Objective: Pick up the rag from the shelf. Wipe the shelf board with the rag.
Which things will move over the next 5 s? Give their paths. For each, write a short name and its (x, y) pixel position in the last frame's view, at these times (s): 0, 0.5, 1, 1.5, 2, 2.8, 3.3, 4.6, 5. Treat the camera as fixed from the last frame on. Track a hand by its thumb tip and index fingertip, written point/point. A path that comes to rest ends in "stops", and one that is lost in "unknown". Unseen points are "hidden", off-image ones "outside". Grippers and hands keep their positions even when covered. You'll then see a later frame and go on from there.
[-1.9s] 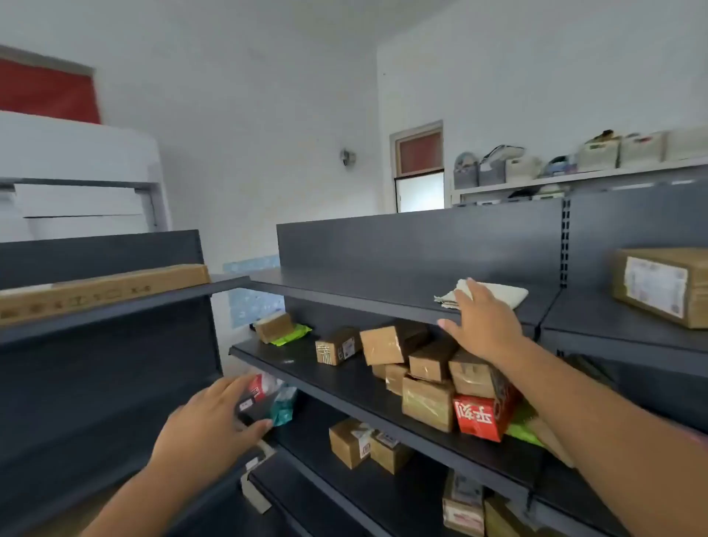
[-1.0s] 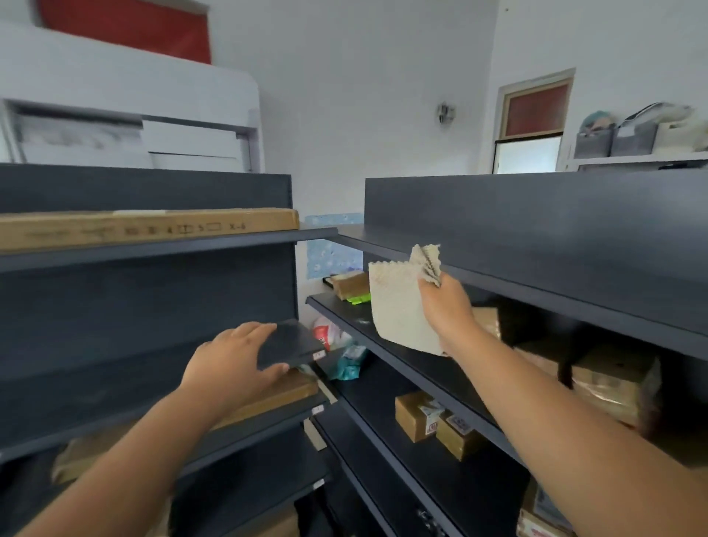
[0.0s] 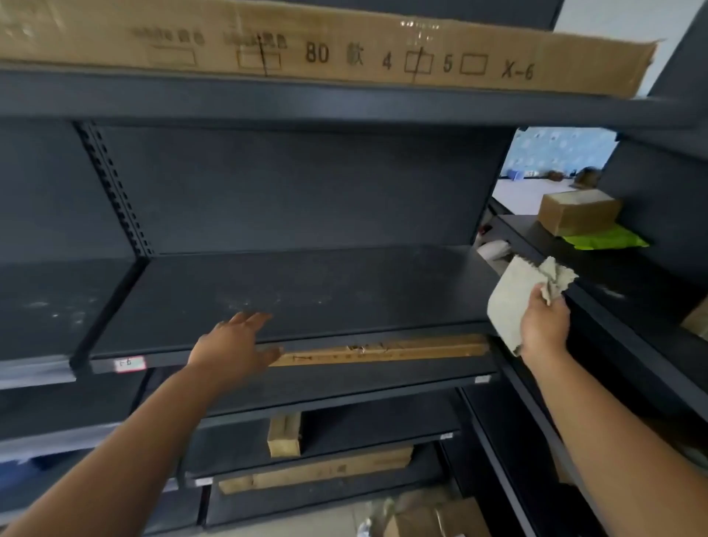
off-white cloth rag: (518, 297) (414, 270) (427, 237) (419, 240) (369, 230) (270, 280) (371, 244) (370, 262) (178, 257)
left hand: (281, 346)/(268, 307) (300, 334)/(297, 321) (299, 326)/(300, 324) (301, 322)/(302, 319) (301, 323)/(300, 320) (215, 363)/(218, 338) (143, 362)/(143, 339) (140, 365)/(140, 344) (136, 370)/(139, 346)
right hand: (539, 285)/(538, 286) (397, 291)/(394, 281) (443, 221)/(438, 227) (400, 257)/(395, 251) (383, 216)/(379, 222) (251, 295)/(248, 296) (371, 257)/(373, 257) (352, 267)/(357, 270) (193, 253)/(195, 255)

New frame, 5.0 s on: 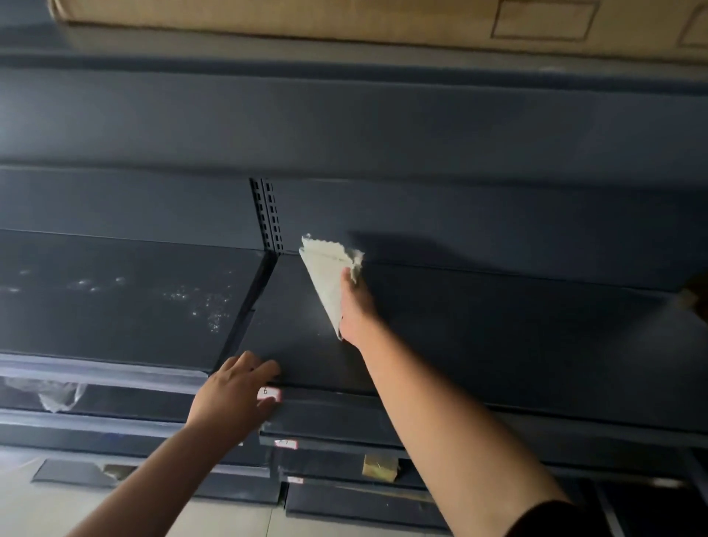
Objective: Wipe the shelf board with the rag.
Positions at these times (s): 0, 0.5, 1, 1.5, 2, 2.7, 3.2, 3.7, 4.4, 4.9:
off-white cloth rag: (329, 277) (534, 271) (270, 294) (500, 300) (284, 292) (307, 306) (351, 252) (266, 252) (317, 295) (274, 238)
left hand: (274, 403)/(277, 373) (273, 400)/(278, 369) (268, 405)/(276, 374) (256, 403)/(277, 371) (243, 413)/(262, 364) (126, 386)/(136, 341) (119, 379)/(141, 340) (121, 378)/(141, 339) (117, 391)/(138, 343) (78, 397)/(109, 341)
right hand: (340, 269)/(337, 268) (511, 291)/(513, 288) (285, 286)/(282, 282) (475, 310)/(477, 308) (298, 279)/(293, 281) (275, 318)/(283, 311) (360, 242)/(368, 239) (252, 254)/(259, 251) (298, 301)/(305, 303) (277, 237)/(291, 232)

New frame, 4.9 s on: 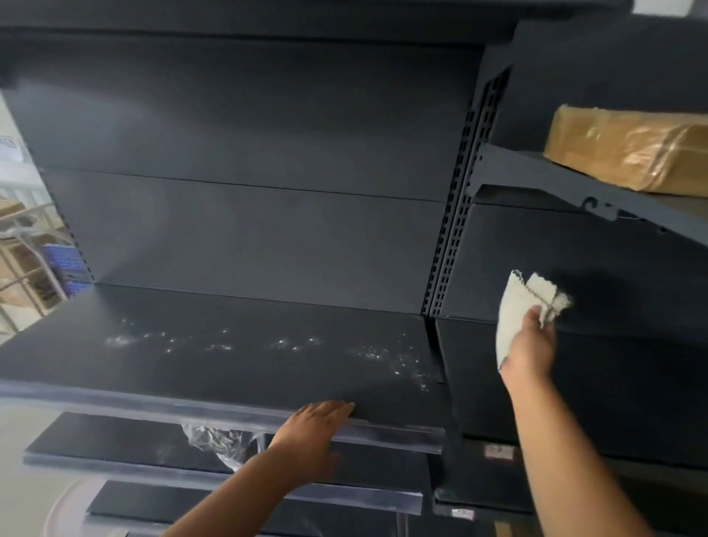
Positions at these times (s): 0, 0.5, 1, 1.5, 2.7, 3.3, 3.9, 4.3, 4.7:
off-white cloth rag: (521, 308) (393, 346) (406, 325) (334, 318) (371, 294) (336, 313) (393, 319) (232, 328) (226, 312)
left hand: (336, 451)/(351, 397) (245, 420)/(252, 385) (231, 421)/(247, 382) (224, 400)/(247, 386) (237, 399)/(247, 385) (224, 402)/(246, 385) (187, 419)/(211, 389) (104, 399)/(124, 378) (84, 392)/(108, 384)
right hand: (537, 308)/(532, 303) (365, 361)/(366, 352) (426, 313)/(425, 308) (315, 330)/(314, 328) (391, 283)/(388, 284) (309, 327)/(310, 321) (383, 328)/(391, 323) (209, 353)/(206, 337) (242, 295)/(245, 297)

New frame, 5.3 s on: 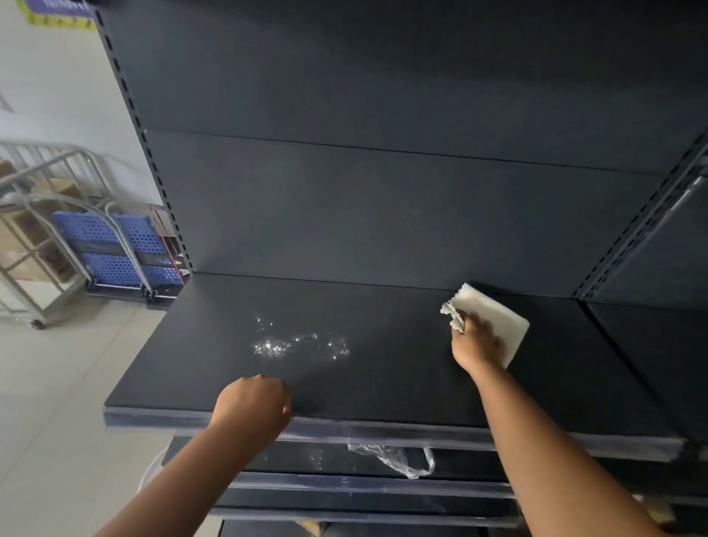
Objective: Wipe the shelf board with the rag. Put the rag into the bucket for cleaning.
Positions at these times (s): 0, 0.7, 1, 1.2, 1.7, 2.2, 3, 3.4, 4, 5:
off-white cloth rag: (492, 317) (373, 277) (485, 311) (453, 342) (210, 325) (385, 321) (259, 281) (296, 302) (172, 293) (6, 337)
left hand: (275, 404)/(274, 409) (279, 406)/(277, 411) (278, 416)/(286, 411) (247, 428)/(261, 405) (138, 418)/(156, 400) (122, 431)/(150, 401) (129, 422)/(152, 395) (128, 426)/(149, 397) (117, 431)/(148, 396) outside
right hand: (459, 325)/(460, 322) (395, 260)/(388, 263) (477, 324)/(473, 322) (420, 346)/(424, 353) (218, 323)/(219, 319) (374, 343)/(384, 337) (279, 257)/(278, 257) (268, 320)/(270, 307) (199, 270)/(195, 275) (36, 311)/(39, 316)

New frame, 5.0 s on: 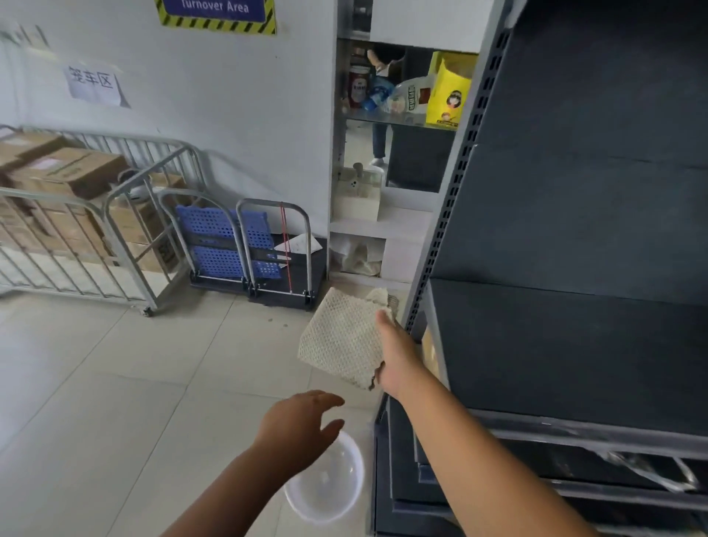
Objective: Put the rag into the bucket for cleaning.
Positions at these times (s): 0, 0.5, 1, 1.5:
off-white cloth rag: (344, 335) (328, 394) (318, 427) (319, 459)
left hand: (341, 416)/(342, 396) (302, 389)/(304, 382) (298, 438)/(298, 428) (299, 469)/(303, 460)
right hand: (376, 313)/(362, 317) (347, 370)/(332, 377) (342, 440)/(335, 433) (335, 473)/(334, 469)

